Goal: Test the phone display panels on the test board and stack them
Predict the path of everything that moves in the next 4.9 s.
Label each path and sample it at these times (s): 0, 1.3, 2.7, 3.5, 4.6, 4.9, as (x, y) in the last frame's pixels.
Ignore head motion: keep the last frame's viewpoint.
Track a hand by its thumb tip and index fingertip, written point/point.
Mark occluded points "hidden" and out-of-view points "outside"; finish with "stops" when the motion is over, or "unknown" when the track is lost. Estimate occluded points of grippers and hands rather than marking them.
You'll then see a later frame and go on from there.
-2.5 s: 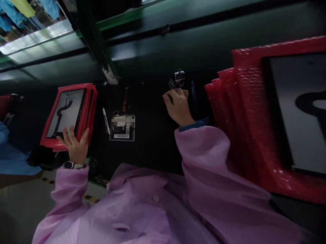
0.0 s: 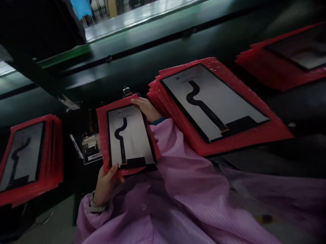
display panel with black flex cable: (129, 138) (127, 136) (125, 129) (129, 129) stops
left hand: (120, 163)/(118, 167) (120, 166)/(119, 168) (127, 156)/(117, 167) (129, 164)/(122, 165) (125, 163)/(124, 166) (124, 169)/(124, 165)
right hand: (128, 99)/(128, 102) (151, 156)/(149, 141) (152, 151)/(151, 155) (150, 155)/(157, 146) (162, 151)/(159, 145) (165, 155)/(159, 148)

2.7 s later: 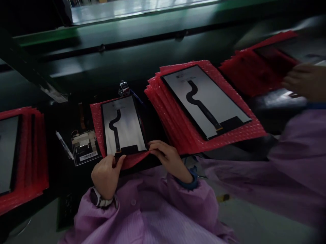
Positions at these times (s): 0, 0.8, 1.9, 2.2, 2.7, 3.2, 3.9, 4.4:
display panel with black flex cable: (123, 127) (127, 126) (126, 126) (127, 127) (125, 126) (118, 132) (126, 126) (122, 125)
orange test board ribbon cable: (82, 117) (82, 117) (82, 117) (82, 117) (82, 117) (82, 117) (75, 114) (88, 118)
left hand: (124, 155)/(114, 167) (127, 164)/(118, 165) (122, 162)/(121, 165) (120, 169)/(120, 164) (107, 166)/(111, 162) (85, 125)/(86, 125) (76, 112)/(77, 108) (89, 118)/(94, 116)
right hand: (151, 149)/(149, 153) (149, 153)/(155, 144) (158, 149)/(155, 143) (162, 152)/(156, 145) (155, 155)/(150, 149) (131, 135)/(120, 132) (119, 134)/(116, 115) (117, 126)/(116, 107)

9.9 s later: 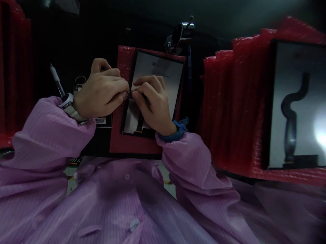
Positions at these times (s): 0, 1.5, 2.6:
display panel with black flex cable: (154, 94) (152, 96) (148, 106)
left hand: (128, 93)/(124, 99) (81, 63)/(96, 64) (102, 123)/(105, 109)
right hand: (133, 93)/(133, 99) (133, 102)/(136, 77) (130, 157)/(121, 157)

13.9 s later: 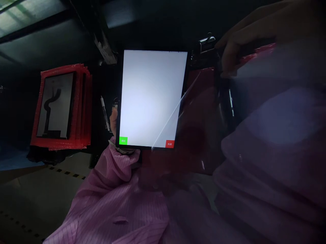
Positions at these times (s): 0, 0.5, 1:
left hand: (115, 106)/(127, 102) (114, 108)/(127, 104) (111, 107)/(128, 94)

